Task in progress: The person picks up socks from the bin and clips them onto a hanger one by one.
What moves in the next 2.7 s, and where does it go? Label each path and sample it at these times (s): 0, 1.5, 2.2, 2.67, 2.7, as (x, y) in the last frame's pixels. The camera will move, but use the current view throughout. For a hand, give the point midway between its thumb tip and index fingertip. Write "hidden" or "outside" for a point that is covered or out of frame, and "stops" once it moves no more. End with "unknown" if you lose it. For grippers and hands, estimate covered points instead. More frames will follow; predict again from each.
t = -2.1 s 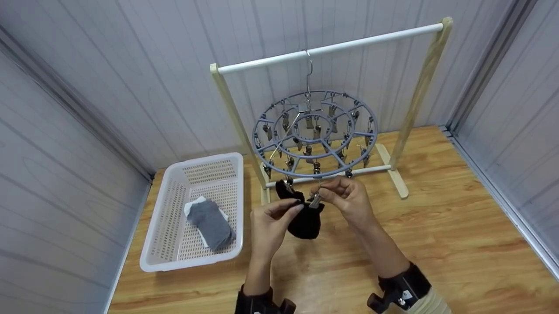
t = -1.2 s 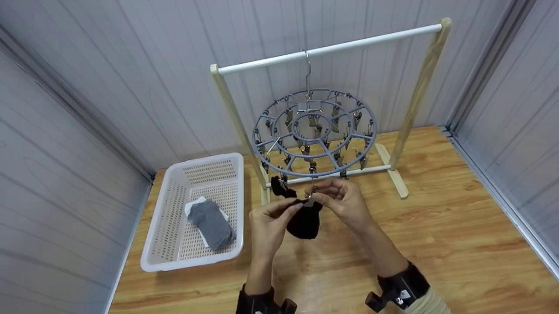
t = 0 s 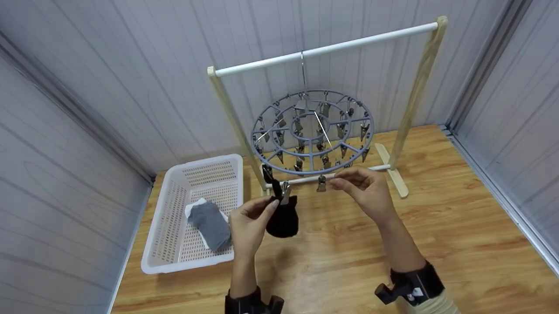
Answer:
black sock: (283, 218) (282, 218) (300, 193) (289, 207) (289, 207)
left hand: (272, 198) (270, 199) (273, 199) (247, 191) (244, 190)
right hand: (333, 178) (314, 185) (318, 183) stops

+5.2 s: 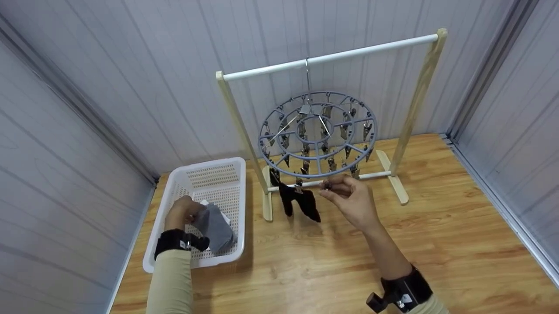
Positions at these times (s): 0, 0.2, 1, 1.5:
left hand: (198, 207) (199, 208) (203, 207) (207, 195)

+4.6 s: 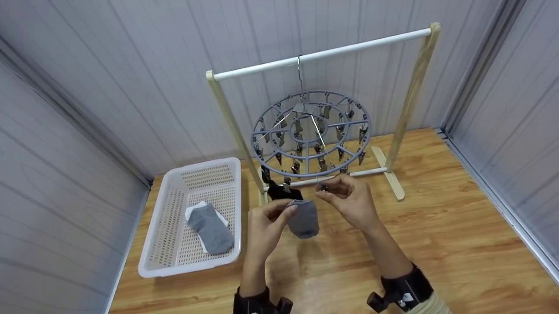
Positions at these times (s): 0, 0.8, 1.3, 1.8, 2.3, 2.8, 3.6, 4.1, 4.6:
gray sock: (303, 219) (304, 220) (304, 219) (307, 222) (305, 223) (305, 223) (300, 222) (289, 218) (281, 218)
left hand: (293, 203) (295, 202) (298, 203) (301, 205) (299, 203) (299, 202) (293, 201) (280, 198) (272, 198)
right hand: (318, 189) (319, 190) (320, 189) (319, 190) (316, 194) (313, 196) (307, 190) (320, 184) (329, 184)

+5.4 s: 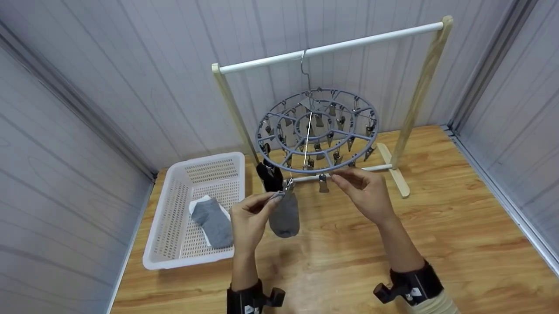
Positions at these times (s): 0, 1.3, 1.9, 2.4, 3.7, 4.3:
gray sock: (284, 215) (285, 216) (293, 211) (299, 203) stops
left hand: (274, 195) (276, 196) (279, 196) (281, 198) (254, 192) (241, 186)
right hand: (331, 174) (316, 182) (319, 182) (320, 182) stops

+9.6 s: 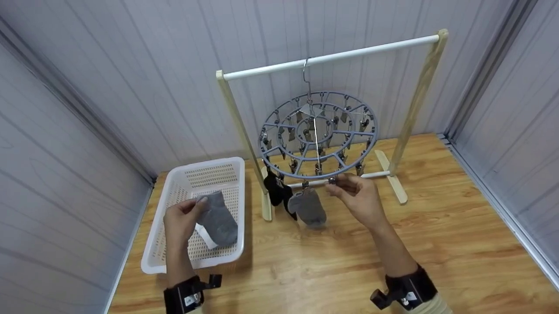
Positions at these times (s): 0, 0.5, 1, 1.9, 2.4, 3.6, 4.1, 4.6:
gray sock: (218, 218) (219, 216) (222, 216) (229, 216) (248, 220) (291, 221) (300, 225) (304, 223)
left hand: (202, 198) (206, 200) (209, 202) (215, 208) (235, 207) (283, 204) (293, 205) (298, 205)
right hand: (327, 183) (326, 184) (327, 183) (326, 183) (323, 185) (312, 193) stops

